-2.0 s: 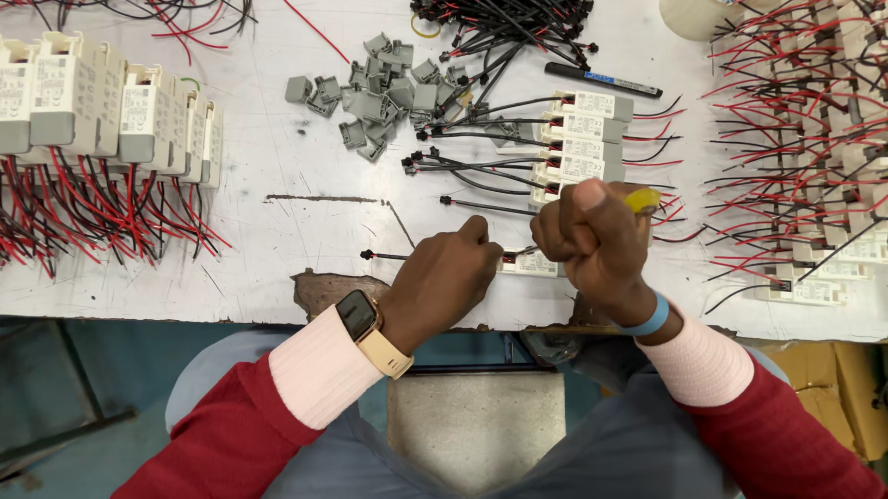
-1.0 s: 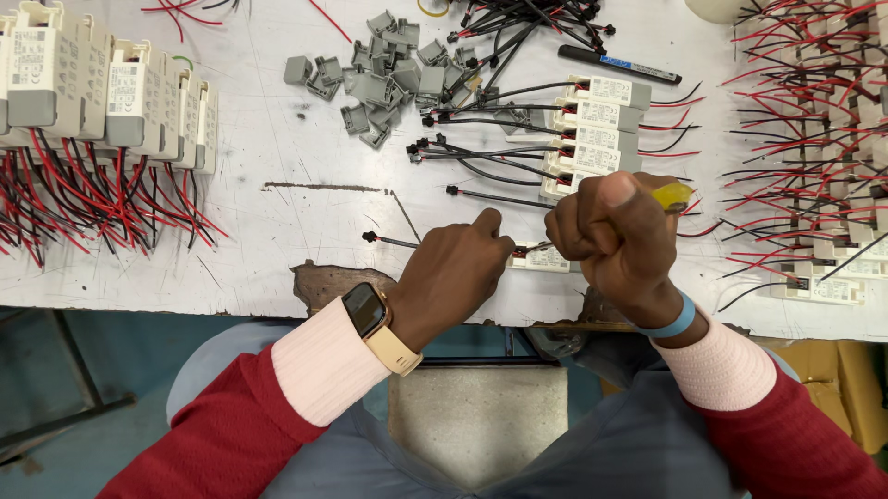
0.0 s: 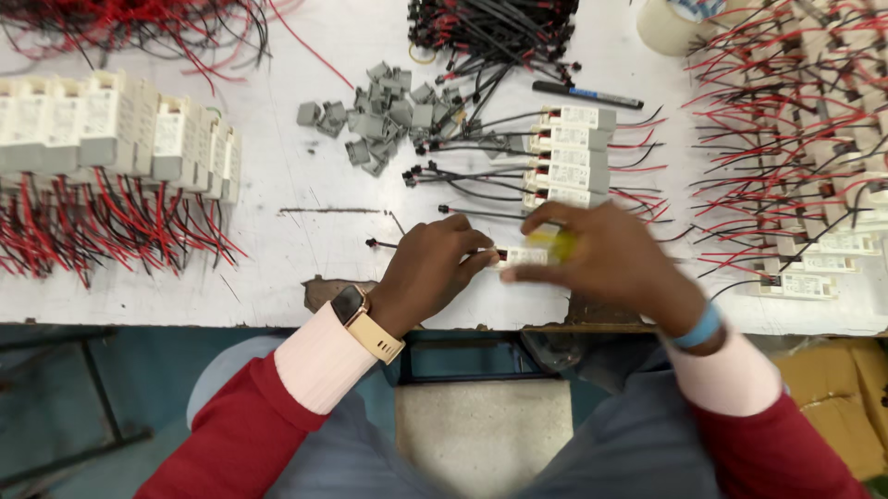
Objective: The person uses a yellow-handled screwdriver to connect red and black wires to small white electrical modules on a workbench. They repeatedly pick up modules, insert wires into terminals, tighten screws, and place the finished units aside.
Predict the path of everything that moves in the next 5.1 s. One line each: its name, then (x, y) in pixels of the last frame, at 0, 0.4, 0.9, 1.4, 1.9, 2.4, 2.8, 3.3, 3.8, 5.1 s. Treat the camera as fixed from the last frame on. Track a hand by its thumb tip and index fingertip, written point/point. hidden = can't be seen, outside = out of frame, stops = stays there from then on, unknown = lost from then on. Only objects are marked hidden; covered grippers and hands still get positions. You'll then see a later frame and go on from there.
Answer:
yellow-handled screwdriver: (569, 245) (593, 255) (627, 240) (611, 245) (592, 103) (562, 54) (704, 167) (616, 196) (579, 226) (552, 241)
white module with grey cap: (527, 258) (584, 247) (594, 235) (576, 238) (574, 230) stops
black connector cable: (427, 251) (490, 238) (501, 222) (480, 228) (471, 229) stops
white module with grey cap: (101, 125) (101, 125) (109, 127) (115, 129) (465, 267) (456, 271) (492, 300) (523, 283) (510, 287) (510, 287)
black connector cable: hidden hidden hidden hidden hidden (504, 74) (549, 139) (482, 176) (483, 232) (459, 238)
left hand: (491, 258)/(488, 253) (336, 164)/(331, 139) (206, 152)/(173, 112) (166, 164)/(154, 132) (477, 282)/(474, 231) (480, 281)/(483, 240) (474, 313)/(473, 285) (535, 295)/(529, 261) (475, 243)/(475, 240) (477, 247)/(479, 246)
right hand: (527, 278)/(548, 245) (576, 280)/(594, 258) (602, 263)/(633, 227) (586, 262)/(615, 240) (561, 113)/(575, 105) (536, 65)/(556, 52) (628, 174)/(630, 171) (560, 204)/(569, 196) (527, 231)/(529, 220) (516, 232)/(502, 238)

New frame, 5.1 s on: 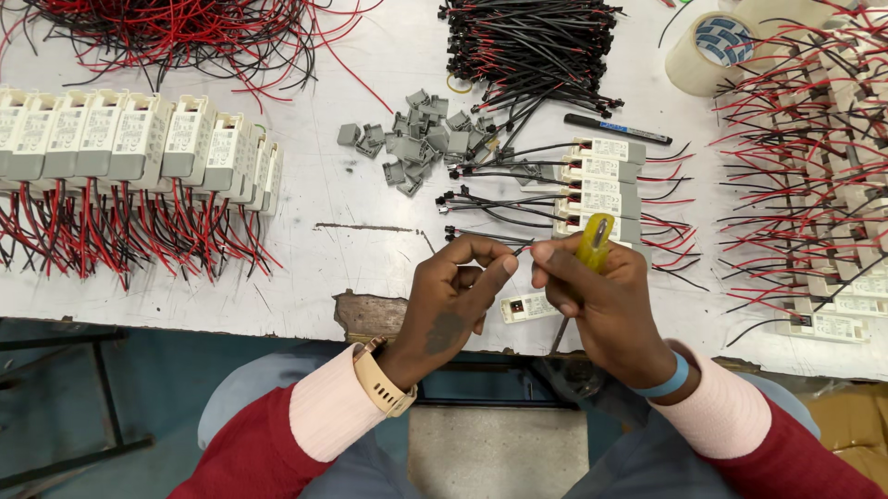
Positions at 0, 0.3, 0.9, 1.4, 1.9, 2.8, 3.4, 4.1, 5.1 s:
yellow-handled screwdriver: (587, 263) (628, 234) (629, 285) (622, 290) (613, 279) (595, 266) (582, 281) (654, 185) (542, 91)
white module with grey cap: (538, 305) (538, 305) (538, 313) (538, 313) (538, 315) (534, 315) (549, 267) (597, 253) (597, 253)
black connector cable: (493, 255) (473, 283) (440, 327) (439, 328) (439, 329) (438, 319) (471, 263) (499, 238) (499, 238)
white module with grey cap: (183, 139) (183, 139) (183, 139) (183, 139) (183, 139) (183, 139) (183, 139) (188, 130) (499, 282)
left hand: (511, 265)/(511, 264) (499, 280)/(491, 279) (503, 318)/(487, 318) (503, 321)/(483, 323) (503, 321)/(482, 324) (501, 321)/(486, 323) (429, 258)/(429, 237) (227, 171)/(211, 154) (491, 304)/(480, 283)
right hand: (551, 253)/(536, 258) (587, 239)/(586, 261) (613, 281)/(634, 319) (625, 291)/(622, 328) (600, 271)/(614, 312) (575, 256)/(582, 299) (558, 297)/(562, 254) (610, 194)/(626, 166) (539, 102)/(520, 81)

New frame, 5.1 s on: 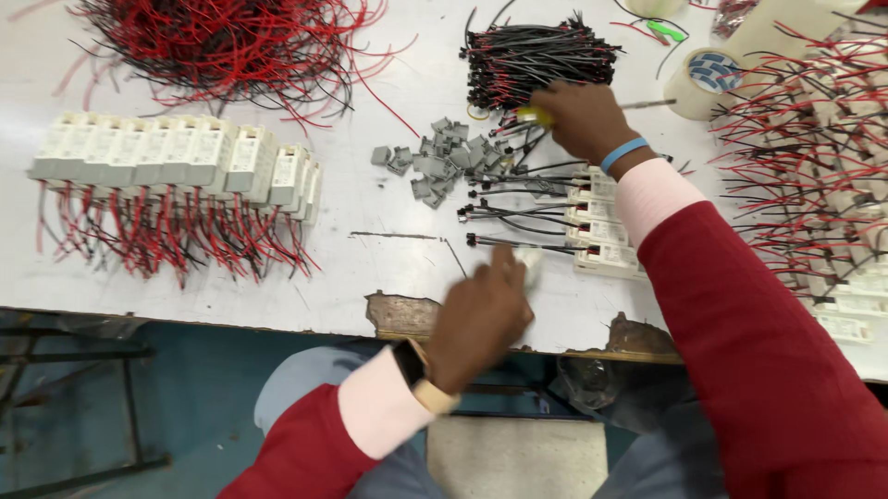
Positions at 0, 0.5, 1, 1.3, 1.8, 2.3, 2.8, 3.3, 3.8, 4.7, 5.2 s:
yellow-handled screwdriver: (555, 115) (682, 183) (625, 224) (623, 229) (667, 212) (613, 238) (709, 213) (637, 247) (621, 253) (591, 258) (610, 260)
white module with grey cap: (524, 274) (537, 290) (562, 289) (566, 281) (564, 286) (564, 286) (557, 292) (558, 299) (555, 298) (556, 304) (551, 305)
black connector cable: (516, 128) (589, 155) (579, 235) (571, 249) (548, 240) (527, 249) (465, 312) (465, 320) (467, 321) (472, 320) (465, 317)
left hand: (516, 300)/(506, 280) (508, 298)/(540, 274) (554, 313)/(538, 291) (570, 300)/(561, 281) (537, 252)/(539, 241) (543, 254)/(545, 247) (516, 301)/(504, 308) (521, 307)/(505, 315) stops
right hand: (553, 124)/(535, 107) (626, 173)/(632, 169) (585, 238)/(578, 222) (578, 249)/(574, 237) (618, 207)/(606, 221) (567, 238)/(560, 241) (710, 192)/(699, 251) (615, 236)/(639, 280) (596, 246)/(625, 282) (549, 263)/(581, 284) (575, 255)/(606, 284)

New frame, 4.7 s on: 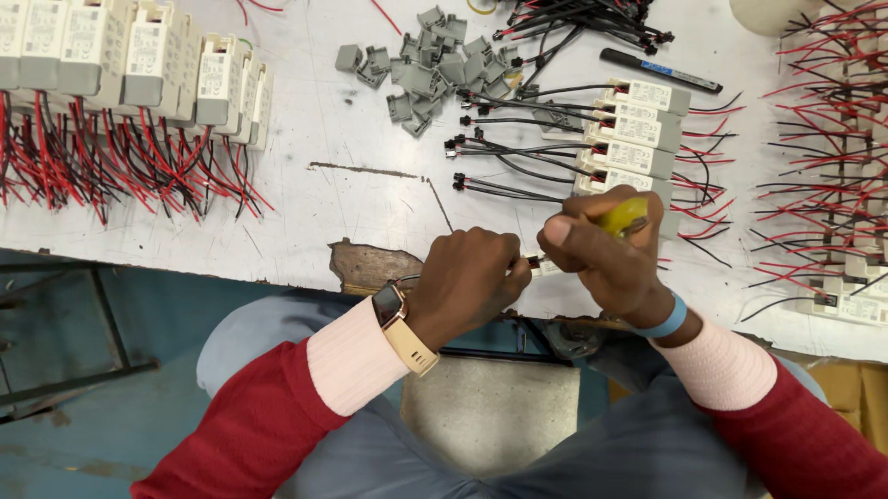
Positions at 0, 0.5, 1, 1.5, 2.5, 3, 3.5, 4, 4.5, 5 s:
yellow-handled screwdriver: (617, 222) (644, 229) (582, 261) (705, 102) (691, 25) (814, 138) (806, 160) (776, 159) (587, 257) (644, 221)
white module with grey cap: (558, 263) (554, 264) (565, 255) (653, 210) stops
black connector cable: (455, 273) (448, 268) (472, 223) (528, 189) stops
white module with grey cap: (86, 44) (86, 44) (86, 44) (161, 40) (385, 192) (505, 262) (539, 267) (565, 249) (575, 265) (575, 265)
black connector cable: hidden hidden hidden hidden (615, 7) (667, 94) (651, 116) (629, 121) (513, 219) (529, 226)
left hand: (523, 265)/(502, 269) (518, 270)/(499, 273) (465, 204)/(466, 189) (242, 83)/(206, 53) (416, 203)/(418, 151) (476, 257)/(521, 227) (501, 271)/(515, 244) (536, 274)/(536, 237) (512, 180)/(526, 156) (558, 242)/(560, 223)
right hand: (560, 223)/(597, 252) (598, 219)/(631, 257) (554, 285)/(561, 245) (657, 107)/(681, 79) (667, 49)/(693, 37) (776, 141)/(754, 165) (760, 165)/(740, 175) (727, 172)/(713, 175) (547, 269)/(552, 265) (589, 219)/(581, 211)

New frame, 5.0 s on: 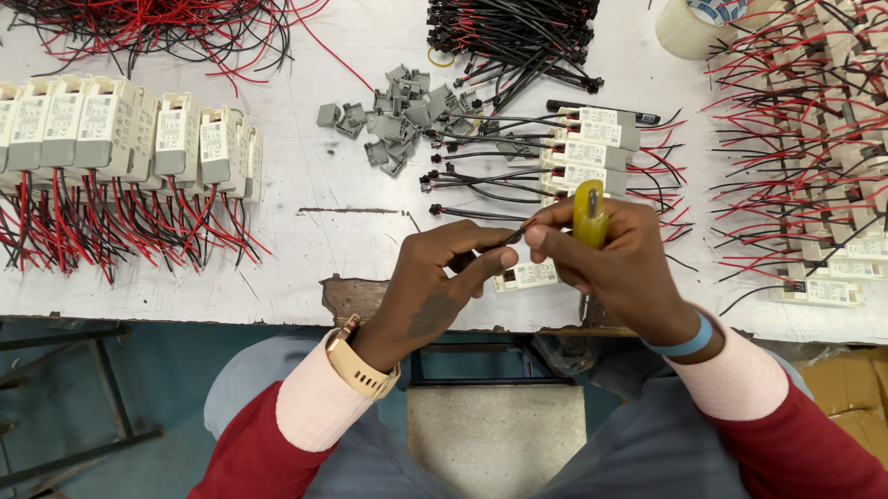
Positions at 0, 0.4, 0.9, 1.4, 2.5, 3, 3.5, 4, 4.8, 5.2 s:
yellow-handled screwdriver: (588, 233) (588, 233) (588, 230) (573, 235) (658, 208) (611, 231) (595, 231) (570, 238) (595, 219) (560, 280)
black connector cable: (488, 248) (485, 254) (464, 252) (463, 255) (420, 283) (421, 285) (424, 287) (422, 289) (432, 287) (454, 282)
left hand: (514, 260)/(516, 243) (515, 259)/(521, 249) (503, 245)/(506, 248) (506, 249)/(511, 247) (488, 277)/(484, 277) (490, 281)/(480, 281) (492, 282)/(481, 284) (490, 282)/(481, 290) (487, 283)/(484, 285) (488, 290)/(500, 277)
right hand: (540, 236)/(534, 230) (541, 231)/(536, 226) (548, 227)/(538, 221) (531, 234)/(526, 234) (683, 180)/(650, 241) (597, 221)/(604, 266) (573, 223)/(595, 266) (539, 241)/(566, 271) (568, 209)/(577, 254) (536, 310)/(533, 255)

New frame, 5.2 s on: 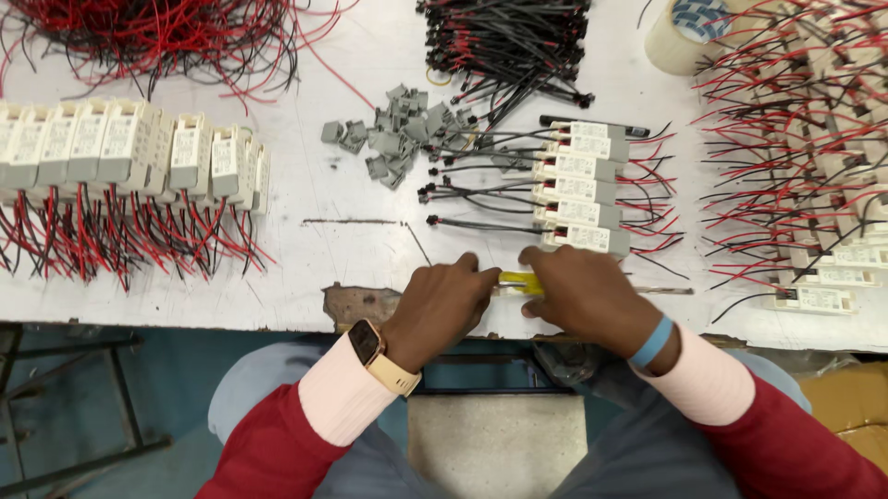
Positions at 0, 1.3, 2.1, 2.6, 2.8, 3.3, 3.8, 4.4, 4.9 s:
yellow-handled screwdriver: (548, 284) (638, 115) (655, 15) (662, 160) (644, 177) (666, 173) (584, 230) (553, 249) (571, 245)
white module with grey cap: (530, 281) (583, 251) (583, 251) (583, 251) (583, 251) (583, 251) hidden hidden hidden
black connector cable: (441, 281) (481, 253) (481, 253) (481, 253) (481, 253) (481, 253) (481, 253) (481, 253) hidden
white module with grey cap: (190, 152) (170, 146) (248, 163) (449, 272) (465, 285) (501, 298) (517, 289) stops
black connector cable: hidden hidden (563, 17) (563, 93) (541, 116) (602, 110) (488, 212) (438, 268) (467, 260)
left hand: (480, 295)/(491, 283) (226, 180)/(205, 154) (273, 179)/(234, 177) (477, 313)/(467, 304) (466, 306)/(480, 285) (489, 321)/(482, 289) (458, 222)/(452, 178) (453, 235)/(455, 229) (497, 263)/(499, 255)
right hand: (525, 313)/(522, 261) (600, 116)/(613, 100) (609, 28)/(641, 3) (610, 156)/(607, 169) (594, 181)/(591, 184) (612, 167)/(603, 167) (538, 243)/(532, 238) (510, 259)/(498, 258) (519, 245)/(514, 240)

